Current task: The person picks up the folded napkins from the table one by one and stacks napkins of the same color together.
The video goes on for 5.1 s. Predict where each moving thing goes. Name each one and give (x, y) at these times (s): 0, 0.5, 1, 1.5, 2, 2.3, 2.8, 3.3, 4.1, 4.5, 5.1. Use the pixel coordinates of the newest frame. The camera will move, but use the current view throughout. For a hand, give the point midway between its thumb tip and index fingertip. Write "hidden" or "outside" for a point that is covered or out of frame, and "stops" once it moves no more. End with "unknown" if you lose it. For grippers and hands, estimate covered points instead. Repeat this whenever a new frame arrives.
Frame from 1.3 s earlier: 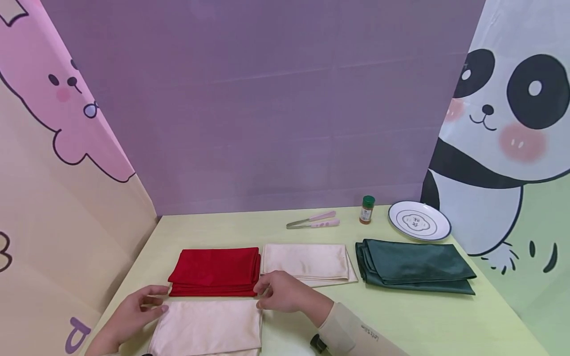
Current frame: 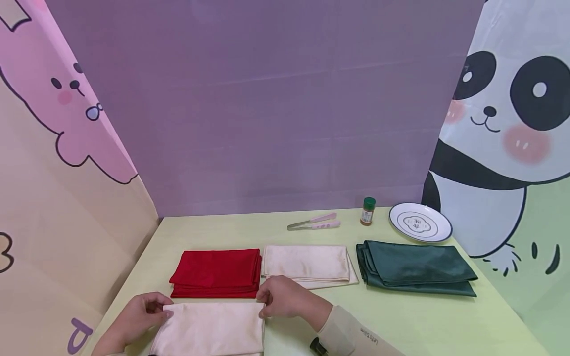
folded cream satin napkin: (212, 329) (214, 330) (216, 322) (218, 312) (218, 305) (219, 301) (222, 293) (229, 284) (246, 266) (253, 259) (264, 249)
left hand: (189, 305) (191, 301) (192, 291) (193, 286) (192, 283) (193, 280) (194, 274) (199, 266) (213, 246) (221, 238) (230, 228)
right hand: (271, 304) (276, 311) (281, 296) (274, 281) (272, 274) (274, 270) (277, 262) (284, 255) (299, 237) (307, 232) (317, 225)

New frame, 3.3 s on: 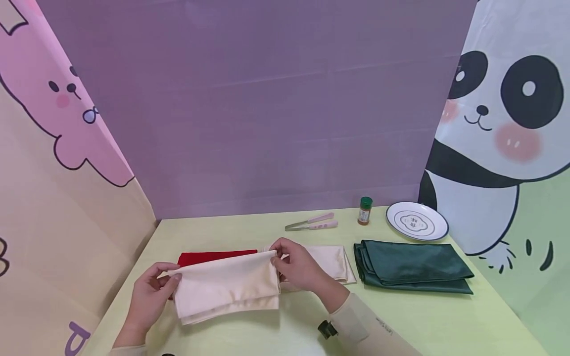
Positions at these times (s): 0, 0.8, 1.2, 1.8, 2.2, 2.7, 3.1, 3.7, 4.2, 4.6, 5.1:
folded cream satin napkin: (227, 286) (243, 267) (251, 260) (262, 250) (268, 246) (279, 240) (289, 240) (297, 241) (301, 248) (302, 254) (305, 258)
left hand: (196, 268) (211, 248) (218, 239) (228, 229) (235, 223) (245, 220) (254, 220) (264, 222) (269, 229) (273, 234) (277, 239)
right hand: (281, 255) (296, 237) (305, 232) (314, 225) (322, 222) (332, 217) (340, 214) (347, 215) (348, 223) (349, 232) (351, 237)

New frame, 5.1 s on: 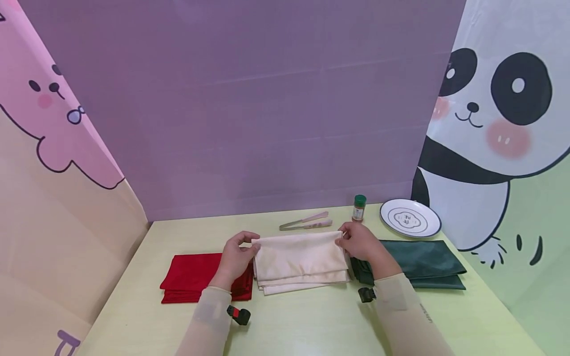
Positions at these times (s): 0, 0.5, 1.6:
left hand: (272, 239) (274, 242) (280, 248)
right hand: (345, 236) (346, 239) (340, 248)

